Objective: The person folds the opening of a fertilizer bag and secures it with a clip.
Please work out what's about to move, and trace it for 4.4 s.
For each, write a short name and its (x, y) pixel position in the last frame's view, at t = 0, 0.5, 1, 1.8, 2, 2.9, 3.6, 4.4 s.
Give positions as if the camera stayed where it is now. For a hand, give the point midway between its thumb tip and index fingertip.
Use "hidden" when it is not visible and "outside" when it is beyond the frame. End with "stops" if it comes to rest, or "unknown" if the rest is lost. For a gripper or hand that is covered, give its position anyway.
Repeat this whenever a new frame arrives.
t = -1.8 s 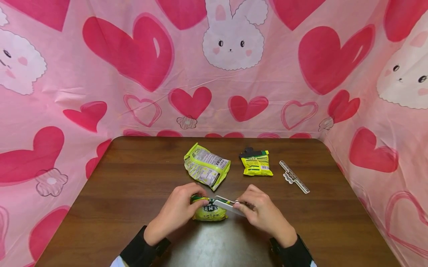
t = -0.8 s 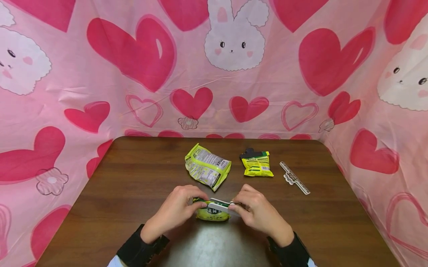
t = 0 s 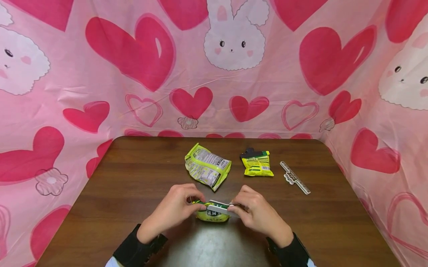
right hand: (226, 212) (225, 214) (221, 214) (221, 212) (221, 211) (218, 211) (215, 211) (219, 216)

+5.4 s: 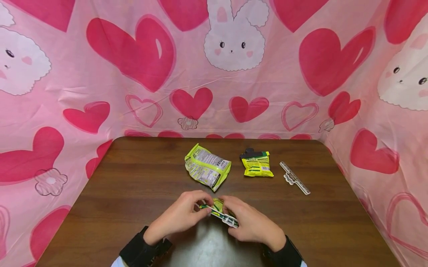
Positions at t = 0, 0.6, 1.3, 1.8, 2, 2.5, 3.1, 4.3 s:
small yellow and green bag: (218, 208) (221, 210) (224, 213) (224, 213) (223, 214) (224, 215) (229, 218) (240, 214)
long white clip: (223, 217) (222, 219) (218, 224) (217, 228) (216, 229) (214, 227) (212, 220) (227, 209)
right hand: (223, 224) (221, 227) (215, 226) (218, 225) (222, 224) (224, 223) (224, 226) (237, 224)

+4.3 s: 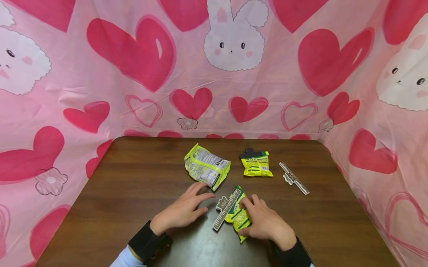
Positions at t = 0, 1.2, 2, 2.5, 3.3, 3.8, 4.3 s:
small yellow and green bag: (239, 214) (243, 201) (243, 201) (243, 201) (241, 199) (238, 194) (235, 190)
long white clip: (226, 208) (232, 193) (232, 192) (232, 193) (230, 190) (228, 184) (226, 180)
large lime green and silver bag: (207, 167) (207, 167) (208, 165) (205, 167) (194, 175) (186, 182) (183, 187)
left hand: (208, 205) (214, 195) (215, 194) (210, 196) (202, 204) (202, 208) (204, 212)
right hand: (236, 224) (239, 213) (243, 214) (243, 212) (245, 208) (240, 203) (236, 205)

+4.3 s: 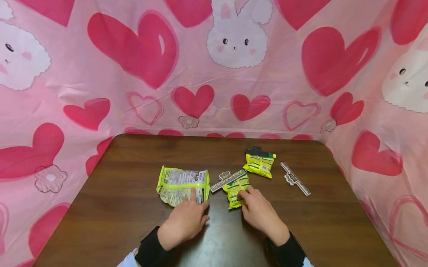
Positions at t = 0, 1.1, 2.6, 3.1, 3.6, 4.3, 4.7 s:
small yellow and green bag: (237, 190) (233, 177) (235, 168) stops
long white clip: (227, 180) (218, 173) (220, 165) (220, 160) stops
large lime green and silver bag: (184, 186) (183, 190) (185, 195) (195, 200) (199, 201) (203, 202) (204, 202)
left hand: (205, 212) (206, 215) (208, 223) (219, 230) (222, 229) (173, 214) (179, 212)
right hand: (237, 205) (231, 200) (229, 191) (222, 197) (221, 206) (222, 209) (218, 213)

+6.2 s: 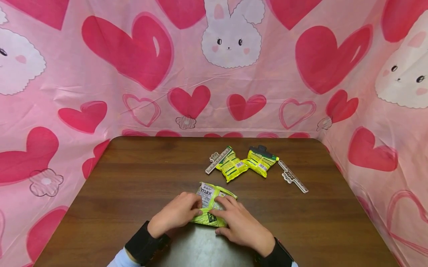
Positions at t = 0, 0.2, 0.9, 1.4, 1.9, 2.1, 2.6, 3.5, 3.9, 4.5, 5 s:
large lime green and silver bag: (213, 205) (213, 205) (213, 204) (213, 203) (213, 202) (214, 201) (213, 197) (213, 203) (214, 203) (213, 206) (213, 207)
left hand: (197, 214) (198, 214) (200, 221) (194, 222) (197, 220) (198, 218) (199, 208) (205, 204) (209, 210) (207, 205) (209, 205)
right hand: (208, 225) (208, 226) (209, 225) (210, 224) (210, 223) (211, 221) (211, 212) (213, 205) (214, 210) (215, 208) (214, 206)

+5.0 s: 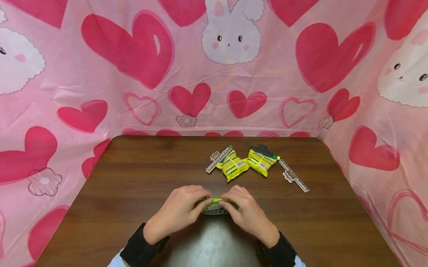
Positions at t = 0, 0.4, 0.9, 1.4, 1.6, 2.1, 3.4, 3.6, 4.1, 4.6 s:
right hand: (215, 205) (216, 204) (221, 201) (225, 201) (225, 201) (226, 201) (243, 191) (251, 188) (273, 180) (281, 180)

